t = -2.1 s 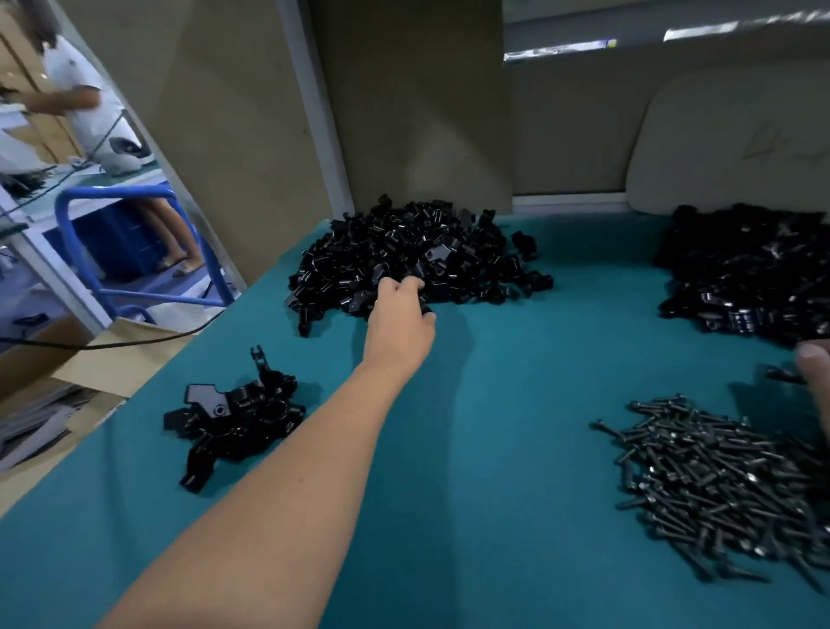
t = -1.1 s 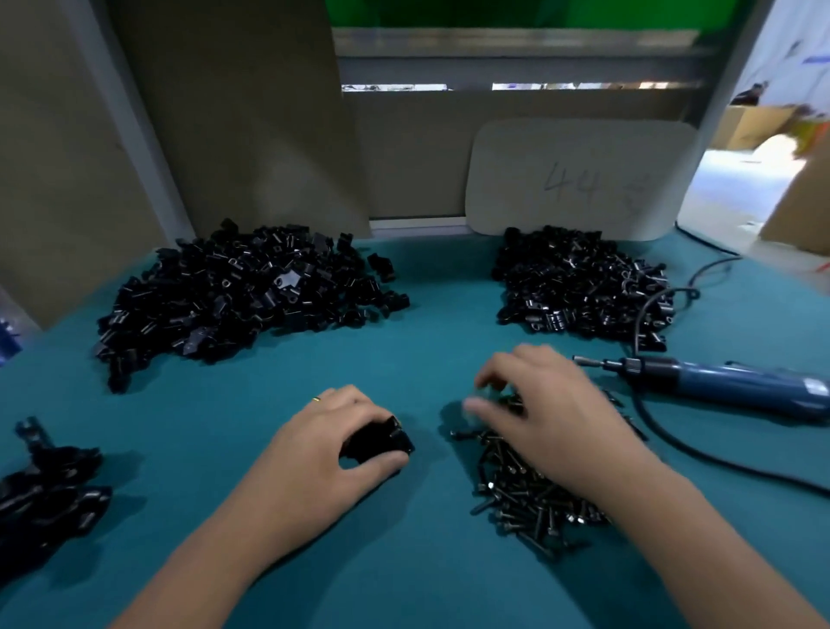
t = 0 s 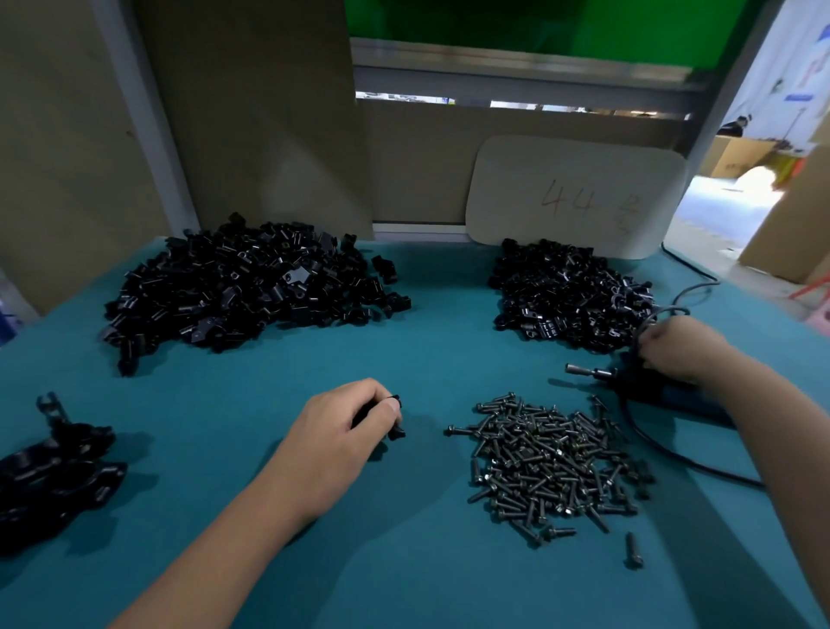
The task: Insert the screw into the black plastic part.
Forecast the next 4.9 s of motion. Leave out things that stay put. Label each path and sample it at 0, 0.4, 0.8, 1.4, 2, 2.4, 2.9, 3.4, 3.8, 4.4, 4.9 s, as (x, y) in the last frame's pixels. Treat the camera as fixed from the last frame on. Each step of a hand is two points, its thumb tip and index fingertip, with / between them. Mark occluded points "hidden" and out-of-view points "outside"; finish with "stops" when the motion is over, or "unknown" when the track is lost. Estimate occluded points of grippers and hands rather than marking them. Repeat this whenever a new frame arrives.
black plastic lever bracket: (379, 415) (376, 417) (410, 416) (383, 397) (409, 401) (381, 381) (376, 373) (392, 407) (393, 407) (398, 410) (417, 419)
small black clamp cap: hidden (677, 323) (429, 378) (428, 387) (432, 390) (402, 376) (395, 372) (428, 400) (429, 400) (433, 404) (449, 413)
dark metal screw: hidden hidden hidden hidden hidden hidden hidden (462, 385) (448, 401) (447, 406) (456, 409)
left hand: (394, 401)/(394, 431) (383, 389)/(386, 418) (411, 391)/(424, 398) (426, 392)/(406, 374) (420, 395)/(416, 383) (398, 380)/(389, 370) (389, 379)/(379, 369) (437, 413)/(423, 391) (437, 417)/(425, 396) (439, 425)/(431, 397) (450, 439)/(453, 399)
right hand: (640, 340)/(641, 344) (656, 335)/(666, 323) (450, 415)/(436, 390) (441, 415)/(451, 396) (443, 420)/(455, 419) (468, 423)/(467, 397) (453, 433)/(456, 430) (478, 384)/(478, 371) (461, 404)/(463, 389) (457, 408)/(455, 406) (462, 395)/(486, 441)

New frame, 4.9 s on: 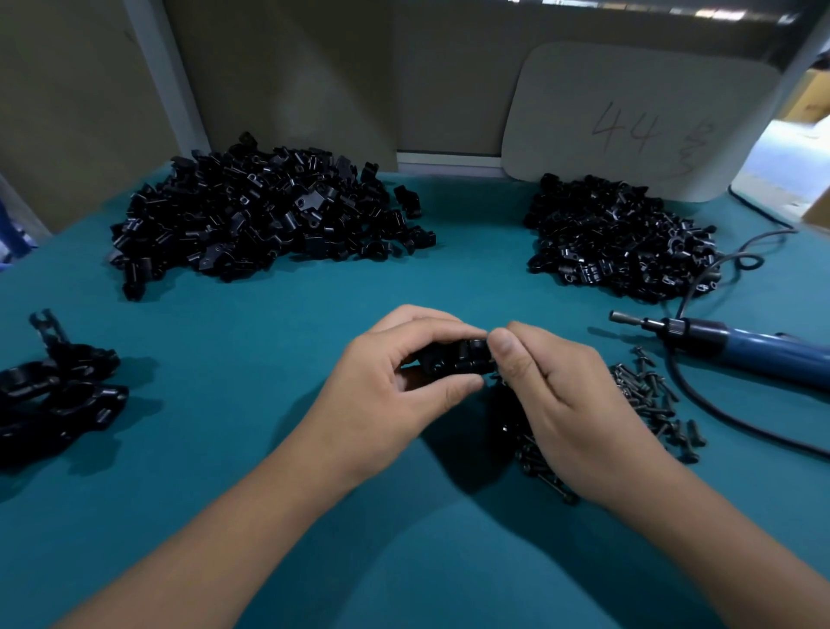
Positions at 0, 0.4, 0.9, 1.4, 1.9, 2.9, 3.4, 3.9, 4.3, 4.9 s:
black plastic lever bracket: (437, 359) (433, 360) (441, 359) (416, 327) (407, 322) (431, 340) (433, 331) (443, 353) (444, 348) (436, 347)
small black clamp cap: (475, 354) (474, 354) (486, 351) (439, 320) (431, 315) (457, 338) (462, 329) (465, 337) (480, 336) (468, 329)
dark metal screw: (484, 350) (493, 353) (506, 357) (431, 299) (424, 292) (458, 316) (461, 306) (470, 317) hidden hidden
dark metal screw: hidden hidden hidden hidden hidden (476, 348) (484, 336) (485, 344) (497, 336) (485, 335)
left hand: (475, 383)/(480, 339) (478, 375)/(475, 343) (489, 376)/(485, 344) (439, 347)/(437, 325) (427, 333)/(438, 321) (451, 360)/(456, 333) (456, 334)/(477, 331) (447, 318)/(463, 349) (468, 372)/(489, 310) (476, 357)/(486, 315)
right hand: (492, 334)/(516, 387) (494, 341)/(510, 380) (521, 324)/(545, 392) (490, 385)/(495, 369) (490, 388)/(497, 379) (478, 358)/(486, 332) (487, 350)/(500, 324) (499, 340)/(515, 317) (508, 326)/(526, 312) (492, 347)/(510, 318)

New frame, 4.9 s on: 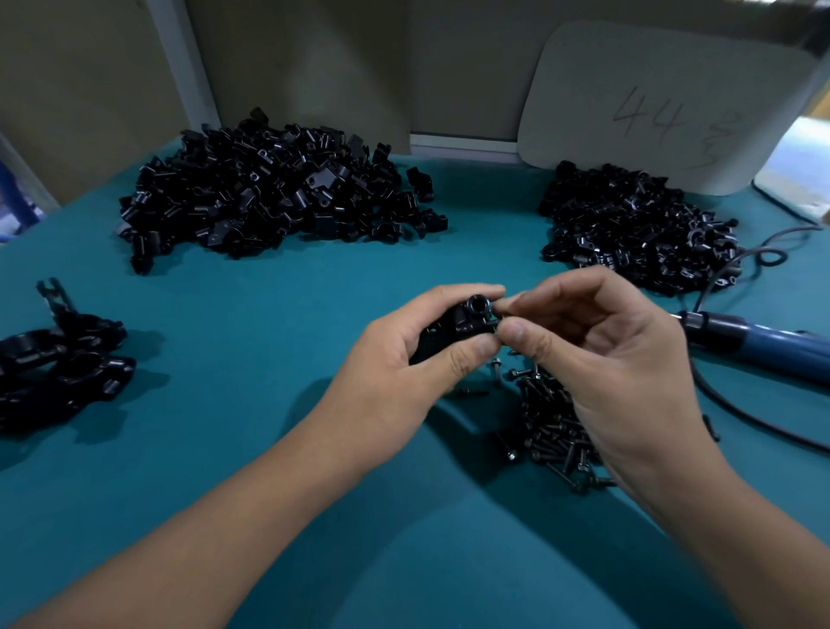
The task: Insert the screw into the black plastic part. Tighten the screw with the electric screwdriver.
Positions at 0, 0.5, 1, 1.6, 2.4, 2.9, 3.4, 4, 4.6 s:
black plastic lever bracket: (447, 329) (446, 337) (456, 344) (455, 339) (435, 343) (448, 369) (453, 367) (446, 329) (477, 357)
small black clamp cap: (481, 313) (478, 319) (488, 332) (485, 325) (467, 337) (479, 373) (488, 371) (482, 320) (505, 351)
dark metal screw: hidden hidden hidden hidden (481, 345) (493, 387) (503, 382) hidden hidden
dark metal screw: (499, 318) hidden hidden (502, 331) (482, 331) (493, 367) (506, 369) (511, 366) (517, 362)
blue corded electric screwdriver: (770, 348) (770, 348) (770, 348) (770, 348) (770, 348) (770, 348) (785, 340) (795, 304) (670, 312)
left hand: (488, 341)/(500, 298) (482, 346)/(497, 308) (495, 356)/(504, 317) (500, 351)/(506, 317) (461, 366)/(481, 318) (459, 395)/(506, 352) (467, 391)/(505, 360) (491, 333)/(486, 324) (496, 351)/(496, 358)
right hand: (507, 330)/(526, 300) (503, 324)/(505, 311) (512, 308)/(512, 352) (502, 334)/(513, 359) outside outside outside outside/(813, 250) (734, 235)/(698, 252)

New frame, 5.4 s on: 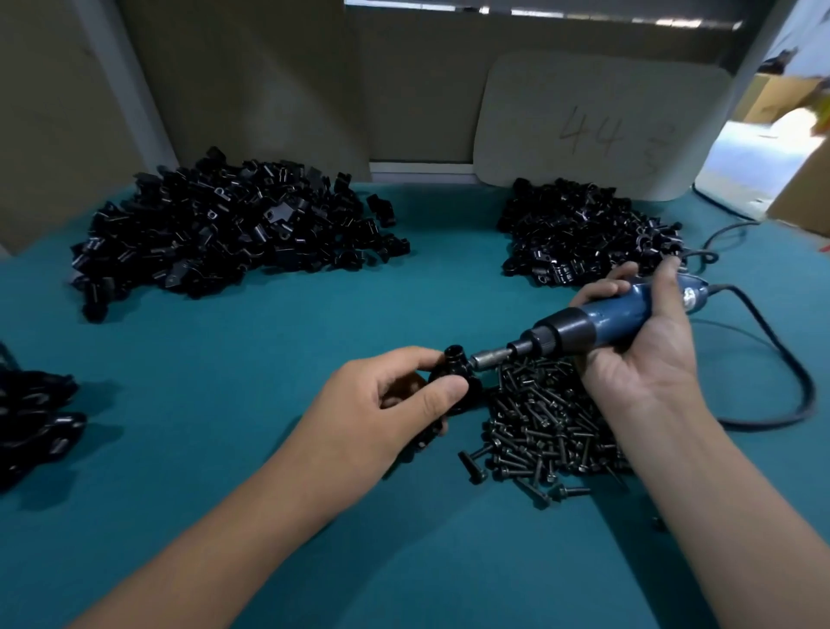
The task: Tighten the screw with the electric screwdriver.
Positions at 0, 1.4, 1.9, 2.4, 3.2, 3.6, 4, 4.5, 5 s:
black plastic lever bracket: (438, 381) (426, 391) (422, 388) (419, 388) (426, 381) (418, 388) (416, 380) (418, 385) (413, 380)
small black clamp cap: (460, 370) (457, 377) (456, 373) (455, 374) (452, 372) (448, 377) (449, 378) (453, 385) (447, 380)
dark metal screw: (471, 364) (470, 382) (468, 379) (467, 379) (463, 378) (461, 381) (467, 392) (470, 402) (464, 399)
left hand: (456, 380)/(463, 371) (466, 385)/(465, 380) (467, 389)/(466, 358) (465, 395)/(462, 347) (467, 392)/(455, 360) (457, 400)/(455, 368) (443, 379)/(454, 373) (445, 384)/(425, 407) (446, 379)/(427, 399)
right hand: (663, 247)/(629, 265) (679, 242)/(642, 262) (677, 243)/(643, 261) (680, 239)/(650, 258) (672, 240)/(643, 256) (672, 239)/(643, 260) (676, 234)/(649, 253) (680, 231)/(652, 245) (688, 225)/(653, 234)

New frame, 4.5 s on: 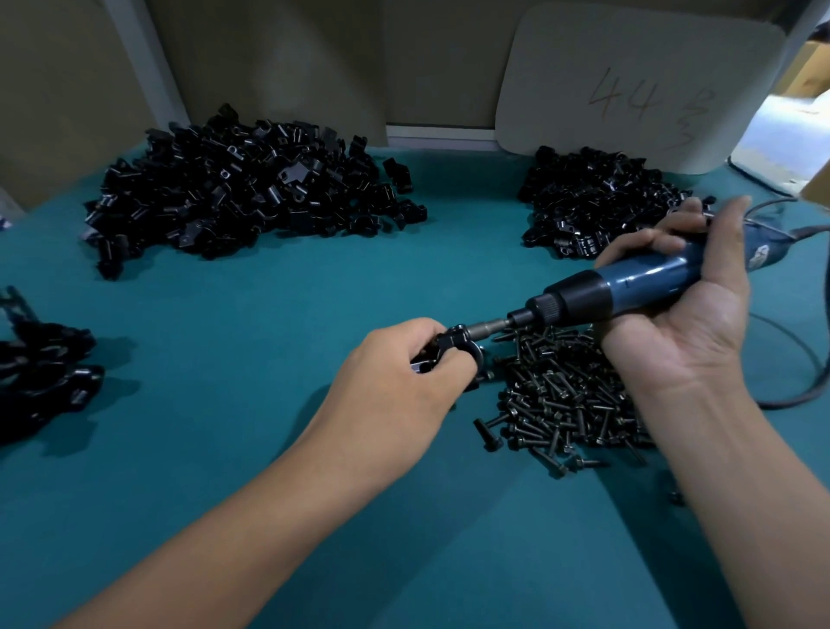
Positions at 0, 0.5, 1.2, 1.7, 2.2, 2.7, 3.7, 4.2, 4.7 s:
black plastic lever bracket: (436, 351) (431, 346) (424, 362) (417, 367) (412, 357) (411, 357) (415, 355) (413, 358) (421, 347)
small black clamp cap: (472, 353) (466, 347) (445, 347) (446, 351) (447, 341) (448, 340) (453, 340) (450, 344) (464, 341)
dark metal screw: (489, 371) (483, 367) (461, 363) (462, 365) (461, 363) (461, 360) (468, 356) (468, 354) hidden
left hand: (464, 352)/(442, 374) (466, 345)/(444, 366) (435, 332)/(420, 375) (431, 339)/(413, 390) (422, 320)/(426, 356) (427, 310)/(434, 356) (416, 314)/(438, 345) (421, 322)/(450, 343) (492, 364)/(485, 358)
right hand: (726, 196)/(693, 212) (736, 190)/(695, 200) (715, 198)/(690, 230) (729, 195)/(698, 225) (726, 195)/(695, 227) (728, 199)/(697, 228) (731, 197)/(699, 227) (732, 196)/(700, 226) (739, 197)/(706, 224)

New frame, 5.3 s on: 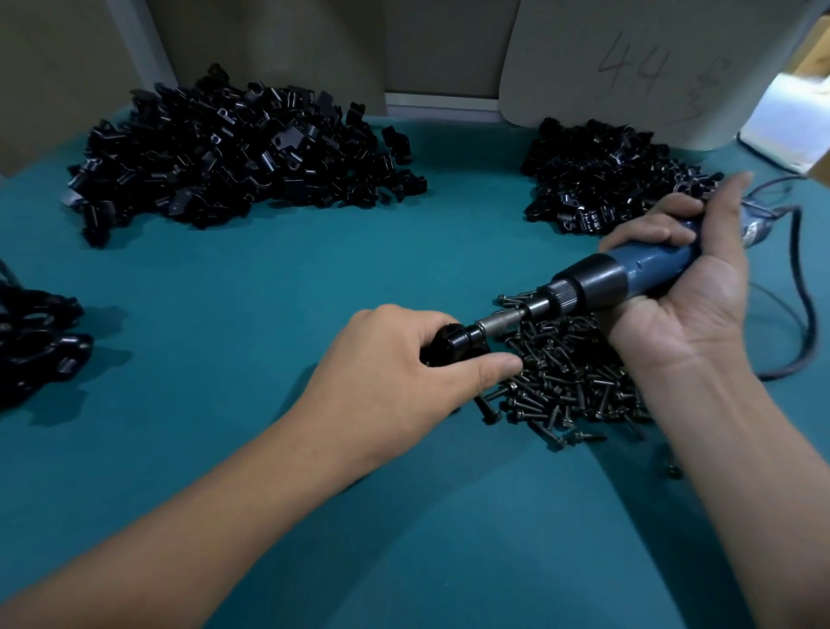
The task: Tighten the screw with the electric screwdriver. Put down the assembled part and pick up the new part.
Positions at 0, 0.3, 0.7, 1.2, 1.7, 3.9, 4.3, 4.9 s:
black plastic lever bracket: (441, 349) (439, 349) (443, 343) (450, 337) (435, 308) (9, 328) hidden hidden
small black clamp cap: (468, 341) (468, 341) (473, 335) (474, 330) (459, 298) hidden hidden hidden
dark metal screw: (476, 332) (473, 331) (477, 323) (476, 318) (454, 287) hidden hidden hidden
blue corded electric screwdriver: (646, 266) (643, 266) (650, 261) (655, 254) (678, 254) hidden hidden (817, 345)
left hand: (520, 362)/(457, 380) (521, 367)/(458, 380) (525, 357)/(446, 383) (522, 345)/(483, 400) (489, 322)/(466, 358) unknown
right hand: (733, 172)/(693, 202) (728, 174)/(688, 204) (741, 170)/(700, 196) (767, 169)/(709, 197) (807, 175)/(739, 180) unknown

